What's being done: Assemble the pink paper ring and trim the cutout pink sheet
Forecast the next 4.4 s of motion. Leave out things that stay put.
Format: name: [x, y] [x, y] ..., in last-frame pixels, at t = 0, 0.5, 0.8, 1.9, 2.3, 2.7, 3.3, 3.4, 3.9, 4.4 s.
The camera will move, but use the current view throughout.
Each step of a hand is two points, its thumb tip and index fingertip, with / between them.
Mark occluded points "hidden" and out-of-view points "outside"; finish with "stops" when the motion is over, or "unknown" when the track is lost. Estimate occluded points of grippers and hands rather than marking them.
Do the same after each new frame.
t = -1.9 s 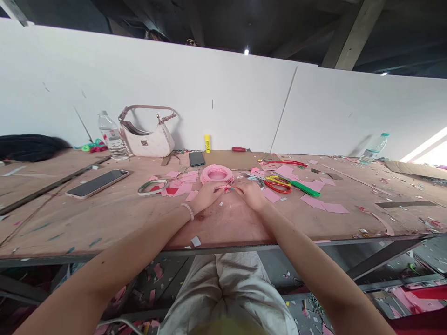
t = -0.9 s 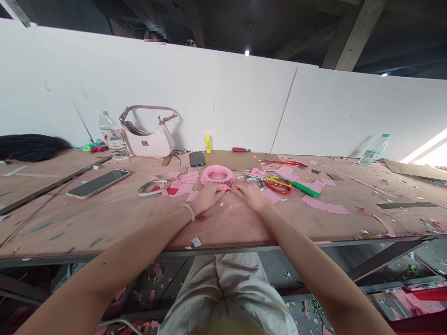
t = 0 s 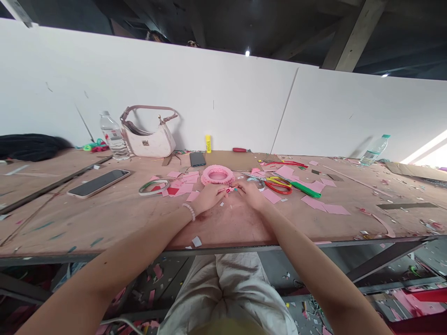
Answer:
left hand: [226, 189]/[226, 197] [226, 190]/[227, 197] [226, 188]/[226, 196] [222, 187]/[223, 194] [225, 190]/[228, 191] [224, 190]/[227, 189] [224, 190]/[227, 188] [225, 190]/[228, 188] [222, 189]/[226, 193] [222, 189]/[223, 191]
right hand: [238, 188]/[232, 189] [237, 190]/[233, 192] [237, 186]/[234, 186] [237, 188]/[231, 190] [236, 191]/[230, 188] [234, 191]/[229, 189] [234, 192]/[228, 189] [235, 192]/[229, 187] [234, 192]/[229, 187] [247, 183]/[241, 177]

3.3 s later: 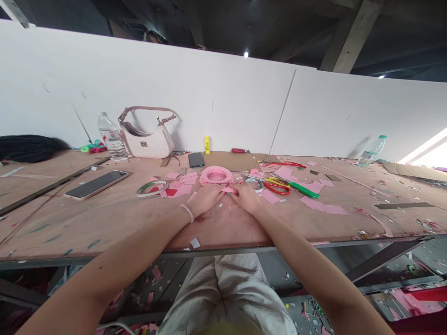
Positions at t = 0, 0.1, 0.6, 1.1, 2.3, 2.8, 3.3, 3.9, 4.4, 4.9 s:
left hand: [223, 191]/[226, 189] [224, 191]/[227, 189] [221, 190]/[224, 194] [221, 190]/[221, 192] [219, 184]/[222, 182] [217, 184]/[221, 186] [223, 187]/[224, 188] stops
right hand: [233, 192]/[227, 189] [233, 193]/[228, 188] [233, 193]/[228, 188] [245, 184]/[239, 178] [233, 186]/[229, 182] [230, 188]/[226, 184] [232, 182]/[228, 185] [231, 183]/[230, 180] [233, 183]/[230, 183] [233, 183]/[229, 185]

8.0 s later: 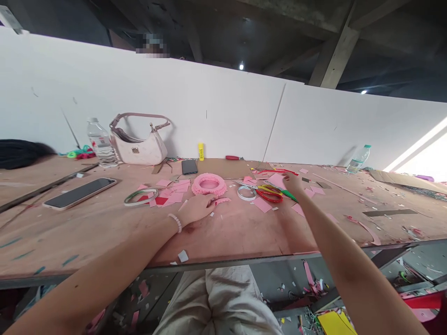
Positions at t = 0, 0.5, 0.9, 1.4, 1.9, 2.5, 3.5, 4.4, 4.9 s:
small pink paper piece: [221, 201] [222, 200] [221, 200] [188, 209] [188, 209] [188, 209] [188, 209] hidden hidden
pink sheet with round cutout: [283, 183] [291, 183] [297, 169] hidden [241, 208] [260, 203] [261, 237] [241, 226] [232, 224]
left hand: [215, 202]/[216, 201] [215, 202]/[217, 202] [215, 202]/[217, 199] [227, 202]/[226, 181] [206, 187]/[210, 181] [214, 211]/[223, 198] unknown
right hand: [283, 180]/[281, 175] [303, 189]/[304, 190] [318, 174]/[318, 166] [274, 181]/[275, 172] [264, 197]/[266, 206] [286, 200]/[288, 197] [292, 202]/[286, 206] [277, 202]/[282, 189] [266, 213]/[261, 201]

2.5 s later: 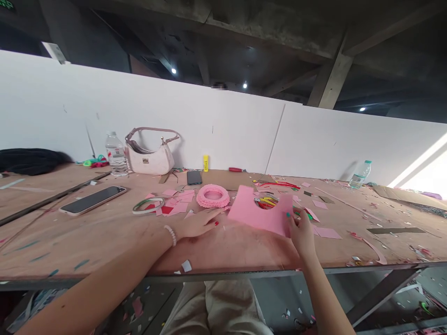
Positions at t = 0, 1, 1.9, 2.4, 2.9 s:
pink sheet with round cutout: [261, 212] [261, 236] [245, 233] [237, 233] [226, 244]
right hand: [287, 213]/[289, 211] [292, 215]/[287, 219] [278, 215]/[283, 202] [268, 225]/[263, 213] [250, 223]/[242, 205]

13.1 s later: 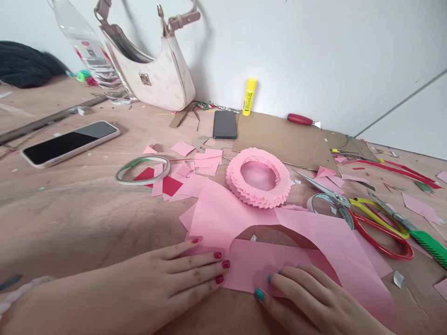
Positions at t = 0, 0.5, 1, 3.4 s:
pink sheet with round cutout: hidden [280, 254] [273, 249] [267, 264]

